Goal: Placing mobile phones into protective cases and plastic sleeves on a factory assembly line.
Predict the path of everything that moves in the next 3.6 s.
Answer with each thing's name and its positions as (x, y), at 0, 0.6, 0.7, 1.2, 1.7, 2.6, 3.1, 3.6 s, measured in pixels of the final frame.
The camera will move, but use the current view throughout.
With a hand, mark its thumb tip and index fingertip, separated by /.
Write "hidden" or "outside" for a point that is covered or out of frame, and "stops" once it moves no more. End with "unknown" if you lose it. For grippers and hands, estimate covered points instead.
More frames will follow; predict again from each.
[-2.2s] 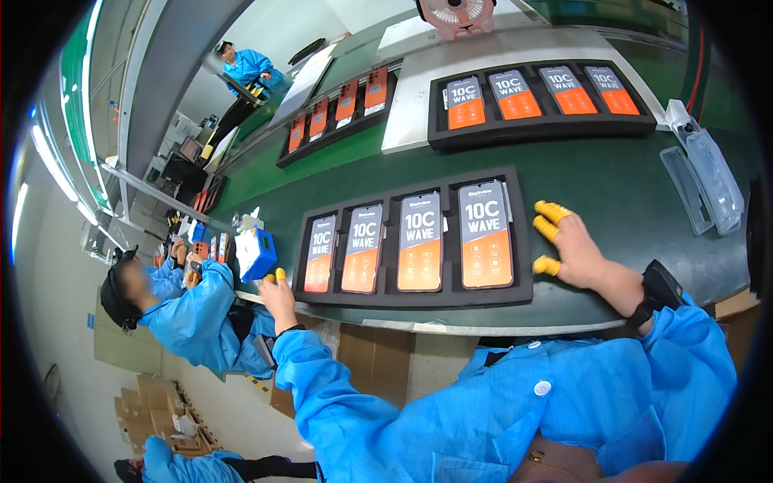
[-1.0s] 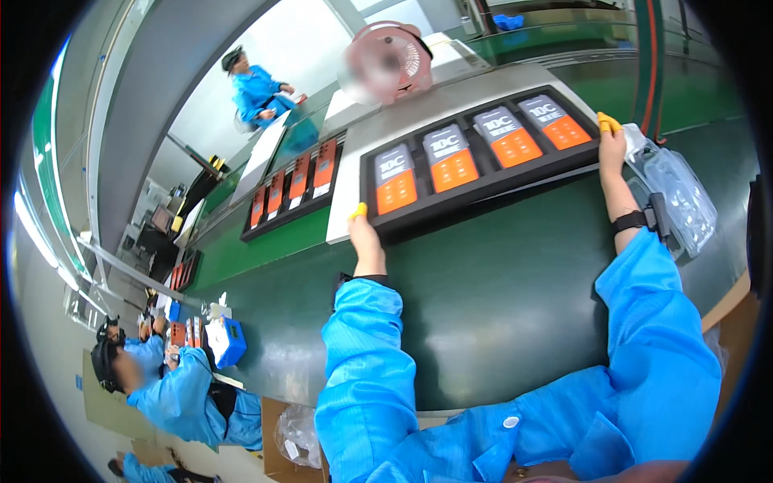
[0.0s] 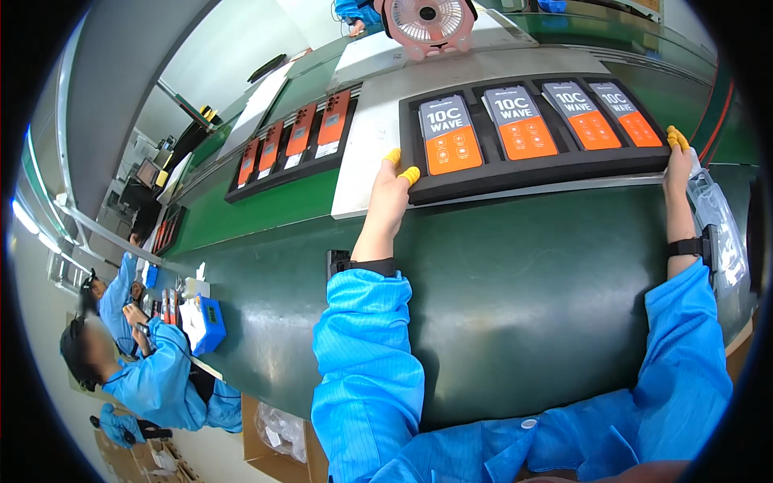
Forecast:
black foam four-slot phone tray: (287, 147) (287, 147) (287, 147) (281, 161) (281, 234) (380, 338) stops
orange smartphone: (333, 120) (333, 120) (333, 120) (322, 132) (316, 216) (475, 311) stops
orange smartphone: (300, 132) (300, 132) (300, 132) (291, 144) (290, 206) (401, 317) stops
orange smartphone: (271, 147) (271, 147) (271, 147) (264, 156) (267, 200) (324, 316) stops
orange smartphone: (248, 162) (248, 162) (248, 162) (243, 168) (247, 200) (276, 330) (280, 340) (280, 340)
left hand: (410, 169)/(404, 150) (320, 168)/(308, 157) (334, 166)/(324, 150) (310, 172)/(302, 166) (255, 286)/(262, 280) (486, 391)/(465, 389) (491, 373)/(477, 373) (497, 374)/(482, 374)
right hand: (672, 137)/(671, 128) (581, 222)/(580, 202) (541, 265)/(538, 249) (531, 252)/(528, 241) (523, 234)/(519, 229) (714, 217)/(725, 198) (698, 242)/(709, 225) (716, 231)/(727, 223)

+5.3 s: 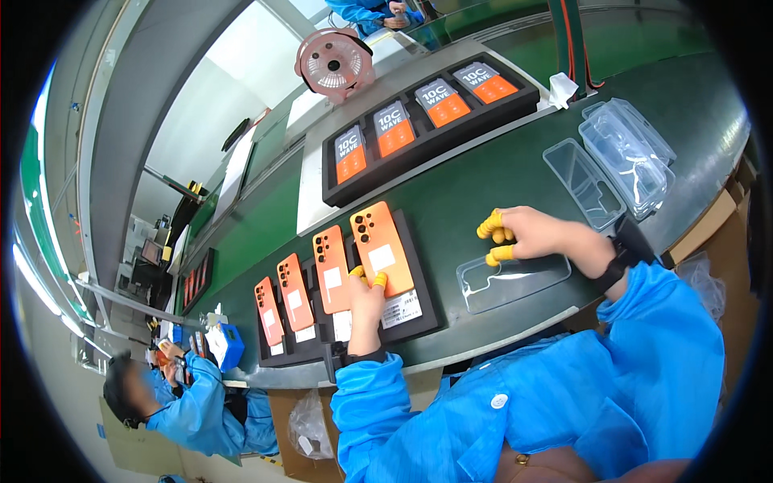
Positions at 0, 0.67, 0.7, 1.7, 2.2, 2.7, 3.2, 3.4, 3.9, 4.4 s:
orange smartphone: (382, 250) (471, 222) (473, 226) (470, 258) (468, 260) (457, 258) (463, 244) (469, 236) (476, 218) (458, 228)
clear phone case: (513, 280) (514, 285) (514, 285) (471, 263) (468, 263) (457, 258) (464, 244) (471, 237) (475, 218) (455, 230)
white barcode label: (400, 309) (400, 309) (400, 309) (400, 309) (400, 309) (400, 309) (400, 309) (400, 309) (396, 278) (389, 251)
left hand: (377, 274)/(364, 268) (470, 290)/(442, 256) (469, 296)/(439, 259) (470, 313)/(413, 257) (451, 287)/(437, 281) (434, 282)/(418, 275) (487, 298)/(476, 285) (476, 288)/(465, 276) (397, 303)/(394, 280) (419, 273)/(421, 265)
right hand: (494, 259)/(488, 237) (489, 222)/(483, 213) (496, 227)/(491, 216) (479, 290)/(465, 221) (480, 296)/(466, 216) (471, 261)/(470, 235) (468, 255)/(462, 241) (471, 246)/(467, 232) (479, 208)/(475, 208) (462, 220)/(458, 221)

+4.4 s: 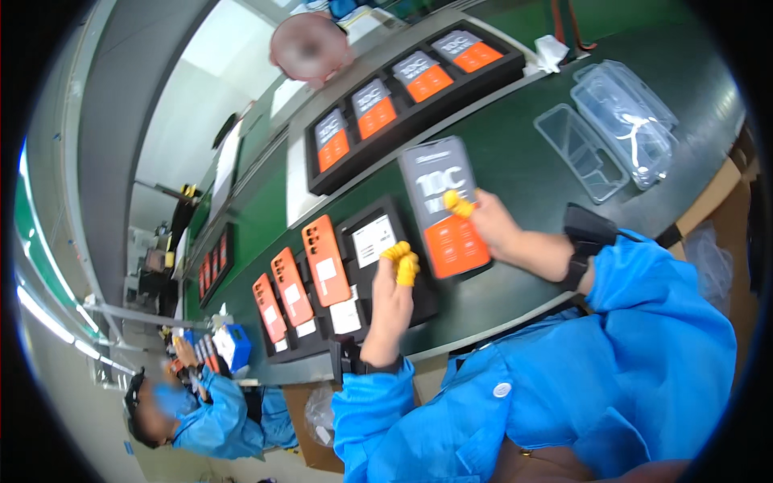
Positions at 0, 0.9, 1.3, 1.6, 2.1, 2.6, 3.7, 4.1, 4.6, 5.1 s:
orange smartphone: (444, 208) (379, 266) stops
orange smartphone: (326, 261) (326, 261) (327, 260) (324, 265) (392, 243) (518, 259) (475, 239) (462, 243) (453, 225) (464, 197)
clear phone case: (444, 208) (384, 261) (384, 261) (384, 261) hidden hidden hidden hidden hidden hidden
clear phone case: (581, 152) (570, 158) (484, 190) (493, 201) (507, 245) (507, 245) (477, 239) (464, 241) (456, 223) (470, 193)
left hand: (407, 260)/(409, 251) (353, 285)/(339, 288) (320, 275)/(311, 277) (311, 276)/(311, 277) (363, 259)/(372, 240) (481, 283)/(457, 224) (467, 271)/(441, 256) (444, 271)/(424, 251) (468, 272)/(455, 258) (349, 316)/(340, 302)
right hand: (447, 200)/(444, 200) (554, 158)/(556, 139) (507, 255)/(509, 253) (499, 185)/(488, 167) (466, 217)/(458, 190) (535, 264)/(523, 247) (481, 281)/(464, 189) (470, 245)/(468, 213) (453, 227)/(447, 218) (471, 176)/(464, 182)

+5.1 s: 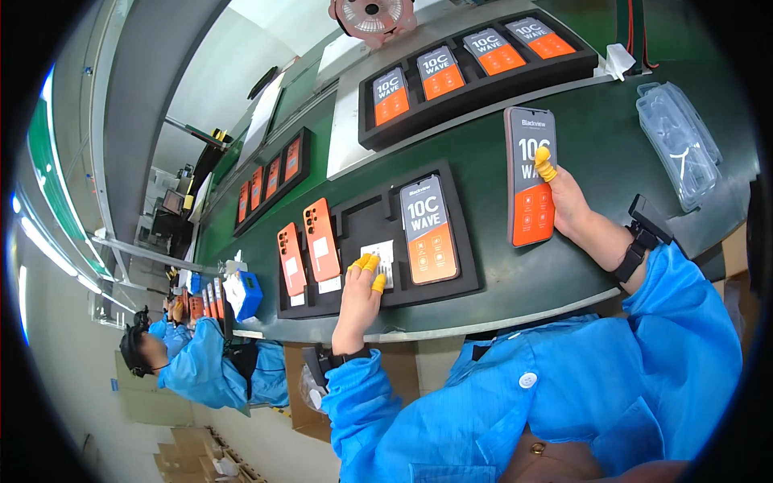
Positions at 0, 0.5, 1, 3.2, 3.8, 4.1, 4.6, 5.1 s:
orange smartphone: (531, 176) (523, 183) (367, 222) (372, 246) stops
orange smartphone: (321, 240) (321, 240) (321, 240) (482, 183) (537, 244) (525, 226) (507, 214) (509, 224)
clear phone case: (531, 176) (523, 182) (369, 222) hidden hidden hidden hidden hidden
clear phone case: hidden hidden hidden (548, 229) (548, 229) (534, 228) (514, 215) (515, 223)
white barcode label: (378, 262) (374, 220) hidden hidden hidden hidden hidden hidden
left hand: (380, 278)/(372, 262) (383, 234)/(373, 227) (353, 248)/(363, 235) (490, 227)/(477, 207) (512, 277)/(497, 222) (514, 275)/(491, 218) (510, 252)/(487, 228) (482, 245)/(475, 232)
right hand: (537, 159)/(526, 165) (533, 165)/(518, 169) (580, 170)/(593, 128) (492, 169)/(482, 163) (553, 264)/(551, 236) (549, 264)/(530, 181) (516, 247)/(524, 166) (525, 225)/(524, 203)

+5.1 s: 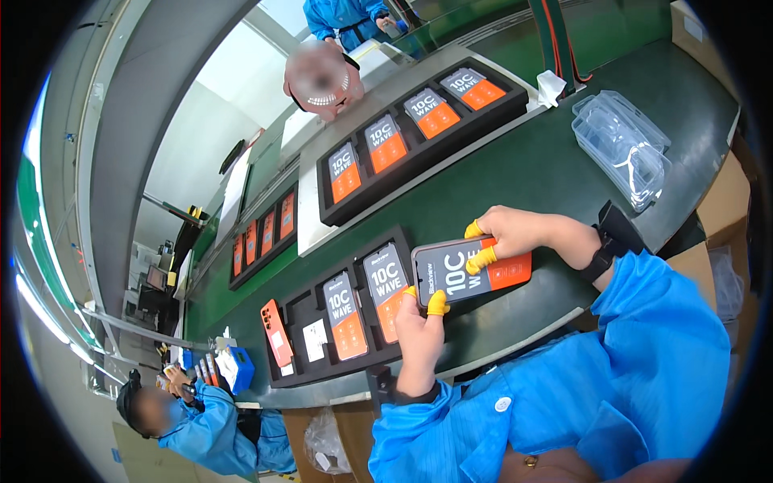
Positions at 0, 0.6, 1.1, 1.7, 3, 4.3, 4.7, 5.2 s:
orange smartphone: (471, 268) (462, 246) (474, 220) (461, 252) (307, 332) stops
orange smartphone: (277, 333) (277, 333) (277, 333) (277, 333) (277, 332) (285, 300) (437, 242) (494, 265)
clear phone case: (471, 268) (460, 247) (474, 220) (462, 251) (310, 325) hidden hidden hidden
white barcode label: (315, 339) (315, 339) (309, 330) (306, 312) hidden hidden hidden hidden
left hand: (441, 295)/(433, 285) (480, 295)/(470, 284) (315, 336)/(310, 327) (398, 317)/(400, 311) (295, 336)/(291, 342) (285, 317)/(286, 300) (447, 286)/(420, 255) (472, 308)/(442, 257)
right hand: (476, 270)/(474, 249) (462, 245)/(456, 240) (475, 210)/(469, 211) (458, 241)/(443, 239) (519, 271)/(519, 254) (459, 249)/(453, 215) (450, 248)/(446, 228) (504, 288)/(484, 243)

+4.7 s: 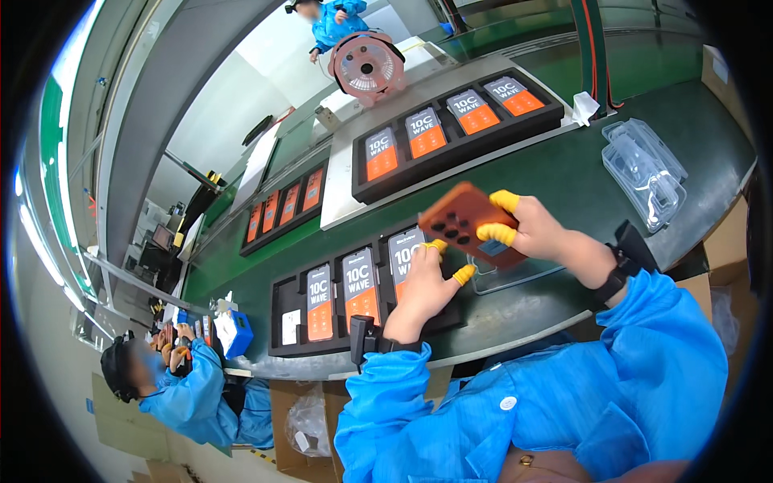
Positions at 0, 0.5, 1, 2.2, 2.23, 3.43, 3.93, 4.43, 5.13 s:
orange smartphone: (411, 263) (411, 263) (411, 263) (411, 263) (411, 263) (411, 263) (411, 263) (411, 263) (427, 267)
orange smartphone: (475, 226) (517, 262) (495, 260) (483, 259) (484, 256) (490, 246) (471, 255) (281, 291) (290, 322)
clear phone case: (517, 266) (517, 266) (496, 261) (489, 255) (489, 252) (487, 246) (469, 256) (279, 291) (289, 323)
white barcode label: (291, 327) (291, 327) (291, 327) (291, 327) (291, 327) (287, 305) (282, 295) hidden hidden
left hand: (470, 276)/(448, 243) (488, 302)/(468, 248) (496, 305)/(457, 262) (472, 287)/(456, 264) (478, 290)/(461, 259) (302, 312)/(299, 307) (428, 309)/(419, 286) (263, 315)/(267, 304) (273, 345)/(282, 349)
right hand: (485, 235)/(483, 216) (523, 286)/(511, 240) (503, 289)/(493, 225) (497, 268)/(495, 243) (497, 266)/(496, 244) (497, 229)/(480, 238) (479, 247)/(467, 246) (456, 261)/(453, 269) (448, 296)/(467, 250)

